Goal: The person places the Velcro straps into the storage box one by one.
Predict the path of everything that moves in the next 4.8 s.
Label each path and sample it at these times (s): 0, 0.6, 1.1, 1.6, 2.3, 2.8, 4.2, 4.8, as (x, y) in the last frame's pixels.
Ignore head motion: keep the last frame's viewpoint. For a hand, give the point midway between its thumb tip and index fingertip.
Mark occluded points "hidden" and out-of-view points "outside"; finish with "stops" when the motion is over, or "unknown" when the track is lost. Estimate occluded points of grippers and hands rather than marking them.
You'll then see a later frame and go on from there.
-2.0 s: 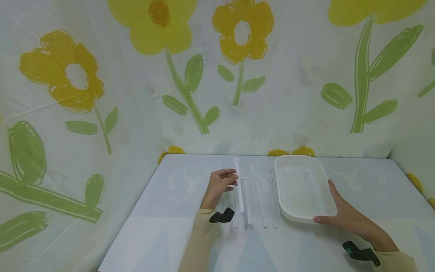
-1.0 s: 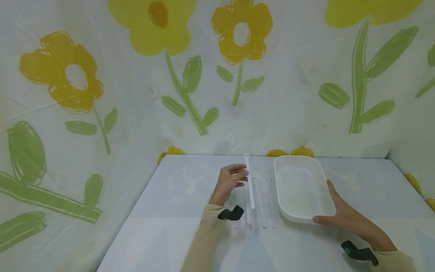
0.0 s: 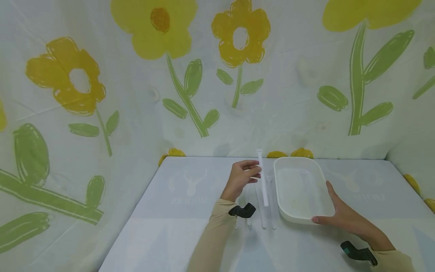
white Velcro strap: (263, 178) (272, 177) (278, 176) (285, 176) (294, 178) (298, 180) (311, 187) (311, 189)
left hand: (260, 167) (268, 165) (275, 165) (283, 165) (291, 168) (295, 170) (306, 177) (308, 179)

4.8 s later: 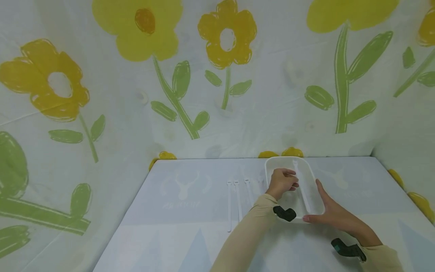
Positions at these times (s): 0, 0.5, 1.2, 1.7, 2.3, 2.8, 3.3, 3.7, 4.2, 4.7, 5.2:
left hand: (298, 178) (298, 180) (298, 182) (298, 183) (298, 183) (298, 183) (297, 181) (292, 176) (272, 170) (247, 169) (232, 172)

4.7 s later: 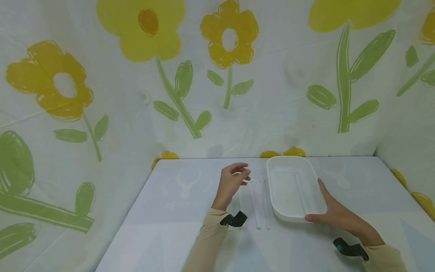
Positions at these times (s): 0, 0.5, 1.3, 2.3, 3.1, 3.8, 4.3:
left hand: (249, 169) (234, 172) (225, 172) (225, 177) (227, 182) (228, 188) (230, 191)

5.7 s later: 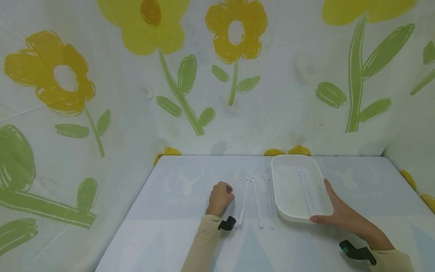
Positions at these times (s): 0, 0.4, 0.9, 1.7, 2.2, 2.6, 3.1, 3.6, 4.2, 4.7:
white Velcro strap: (234, 202) (232, 201) (229, 198) (230, 192) (232, 189) (236, 187) (240, 186) (246, 182) (255, 179) (263, 177)
left hand: (231, 195) (229, 194) (227, 190) (228, 183) (230, 179) (233, 178) (237, 177) (243, 173) (253, 168) (261, 167)

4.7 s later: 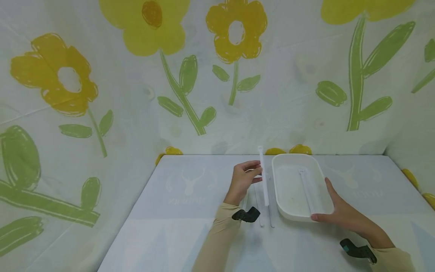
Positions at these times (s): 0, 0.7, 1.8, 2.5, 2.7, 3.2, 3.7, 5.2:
white Velcro strap: (264, 176) (274, 173) (290, 170) (299, 170) (300, 171) (304, 173) (307, 176) (310, 184)
left hand: (261, 167) (272, 163) (288, 161) (298, 161) (299, 161) (302, 164) (304, 166) (306, 176)

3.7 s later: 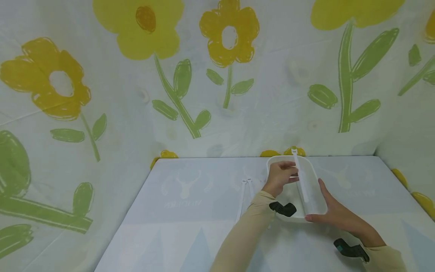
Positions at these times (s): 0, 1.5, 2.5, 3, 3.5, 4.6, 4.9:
white Velcro strap: (300, 177) (304, 185) (303, 188) (302, 189) (302, 191) (298, 194) (298, 194)
left hand: (298, 167) (300, 177) (299, 178) (299, 178) (299, 178) (291, 172) (283, 170)

